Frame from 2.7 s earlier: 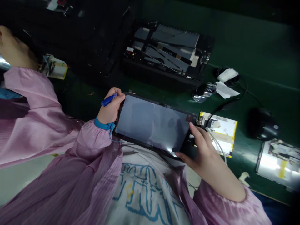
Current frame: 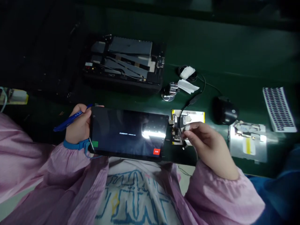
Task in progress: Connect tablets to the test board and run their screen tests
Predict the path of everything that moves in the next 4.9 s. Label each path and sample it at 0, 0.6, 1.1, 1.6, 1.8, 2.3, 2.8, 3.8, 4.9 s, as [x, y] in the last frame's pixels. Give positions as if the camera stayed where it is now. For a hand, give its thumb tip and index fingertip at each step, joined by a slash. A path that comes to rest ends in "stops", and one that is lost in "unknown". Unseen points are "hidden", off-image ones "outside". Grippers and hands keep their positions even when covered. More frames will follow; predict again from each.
blue pen: [71, 119] [76, 117] [79, 116] [79, 118] [78, 117] [76, 119] [74, 119] [74, 118] [77, 115]
white USB cable: [184, 144] [174, 136] [171, 137] [170, 137] [169, 137] [168, 140] hidden hidden hidden
left hand: [93, 111]/[84, 112] [100, 107]/[87, 109] [101, 107]/[88, 109] [99, 109]/[87, 111] [99, 108]/[87, 110] [95, 109]/[86, 113] [94, 109]/[85, 113] [96, 108]/[86, 111] [99, 107]/[88, 109]
right hand: [183, 131]/[182, 132] [175, 136]/[176, 145] [173, 137]/[173, 145] [171, 136]/[175, 144] [171, 137]/[171, 144] [168, 144]/[165, 140] [171, 146]/[170, 138] [183, 144]/[190, 148] [170, 134]/[175, 136]

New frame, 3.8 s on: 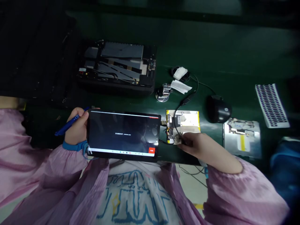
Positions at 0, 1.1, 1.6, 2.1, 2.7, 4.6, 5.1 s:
black USB adapter cable: [175, 118] [169, 113] [169, 115] [170, 115] [170, 116] [176, 115] [176, 115]
right hand: [178, 144]/[184, 148] [164, 135]/[169, 136] [162, 135]/[165, 137] [160, 139]/[167, 138] [163, 142]/[163, 143] [137, 161]/[134, 156] [154, 151]/[168, 131]

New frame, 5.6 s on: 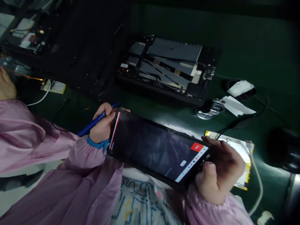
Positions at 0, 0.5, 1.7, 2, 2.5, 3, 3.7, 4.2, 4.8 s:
black tablet screen assembly: [158, 150] [153, 150] [151, 147] [151, 147] [150, 147] [147, 143] stops
blue pen: [96, 121] [100, 119] stops
left hand: [117, 113]/[108, 115] [120, 113]/[111, 114] [120, 113]/[114, 111] [120, 113]/[114, 112] [121, 114]/[113, 112] [121, 111]/[114, 109] [120, 112]/[111, 110] stops
right hand: [204, 161]/[224, 142] [198, 156]/[214, 138] [175, 173]/[200, 157] [176, 174]/[197, 155] [174, 176]/[194, 157] [231, 164]/[253, 149] [223, 154]/[236, 136] [223, 153]/[237, 136] [217, 158]/[204, 150]

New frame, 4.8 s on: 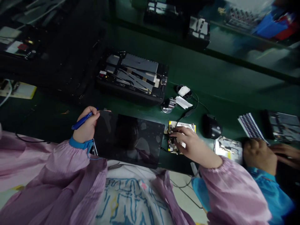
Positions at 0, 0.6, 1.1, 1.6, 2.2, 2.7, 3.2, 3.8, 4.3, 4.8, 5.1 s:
black tablet screen assembly: [128, 139] [128, 140] [127, 139] [127, 139] [127, 140] [128, 139] [133, 145] [130, 143] stops
blue pen: [83, 121] [82, 121] [80, 119] [80, 119] [81, 119] [80, 121] [54, 177] [66, 175] [120, 161] [132, 162] [126, 158]
blue pen cap: hidden hidden hidden hidden hidden hidden [62, 141] [105, 148] [177, 120] [173, 107] [169, 119]
left hand: [101, 115]/[94, 114] [101, 114]/[95, 114] [100, 114]/[93, 114] [100, 114]/[94, 114] [102, 113]/[95, 113] [103, 115]/[94, 115] [78, 161]/[74, 171] [81, 180]/[105, 161] [137, 163]/[137, 161] [144, 165]/[144, 166] [142, 159]/[140, 158]
right hand: [178, 141]/[170, 137] [173, 140]/[170, 137] [173, 139]/[170, 137] [174, 139]/[171, 137] [175, 139]/[172, 140] [180, 141]/[177, 140] [175, 160]/[166, 149] [142, 150]/[142, 135] [173, 124]/[170, 127] [173, 109]/[169, 112] [169, 123]/[163, 125]

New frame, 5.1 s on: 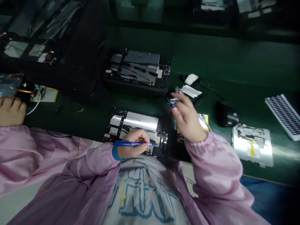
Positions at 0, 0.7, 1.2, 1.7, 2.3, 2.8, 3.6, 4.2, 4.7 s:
black tablet screen assembly: [136, 133] [136, 133] [136, 126] [135, 126] [179, 42] [145, 45] [126, 36] stops
black tablet screen assembly: [137, 67] [137, 67] [137, 67] [137, 67] [137, 67] [137, 67] [138, 89] [131, 130] [129, 131]
blue pen: [134, 144] [123, 145] [94, 127] [98, 127] [85, 123] [88, 125] [81, 133] [89, 131] [81, 127]
blue pen cap: [173, 106] [146, 145] [113, 119] [117, 118] [102, 119] [104, 122] [94, 115] hidden hidden
left hand: [149, 144]/[146, 144] [140, 146]/[137, 147] [106, 121]/[106, 122] [109, 119]/[110, 121] [91, 117]/[94, 121] [94, 120]/[97, 124] [82, 123]/[94, 123] [102, 124]/[101, 123] [100, 122]/[94, 123]
right hand: [173, 109]/[168, 113] [147, 146]/[143, 143] [153, 137]/[153, 126] [159, 124]/[172, 111] [219, 42]/[236, 13] [166, 40]/[171, 40] [171, 70]/[177, 66] [142, 134]/[150, 118] [145, 135]/[145, 136]

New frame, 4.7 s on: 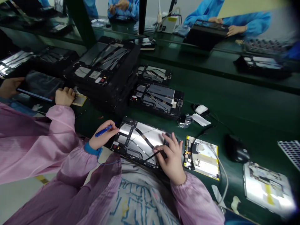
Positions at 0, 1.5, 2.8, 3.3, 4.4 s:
black tablet screen assembly: [142, 143] [155, 146] [159, 137] stops
blue pen: [104, 131] [106, 135] [191, 143] [199, 144] [190, 144]
blue pen cap: hidden [102, 119] [193, 129] hidden [193, 129]
left hand: [119, 129]/[114, 129] [117, 133]/[109, 133] [190, 142]/[192, 143] [205, 142]/[203, 140] [190, 141]/[191, 143]
right hand: [157, 150]/[156, 151] [183, 154]/[174, 140] [198, 155]/[194, 150] [196, 155]/[193, 151] [192, 156]/[193, 148]

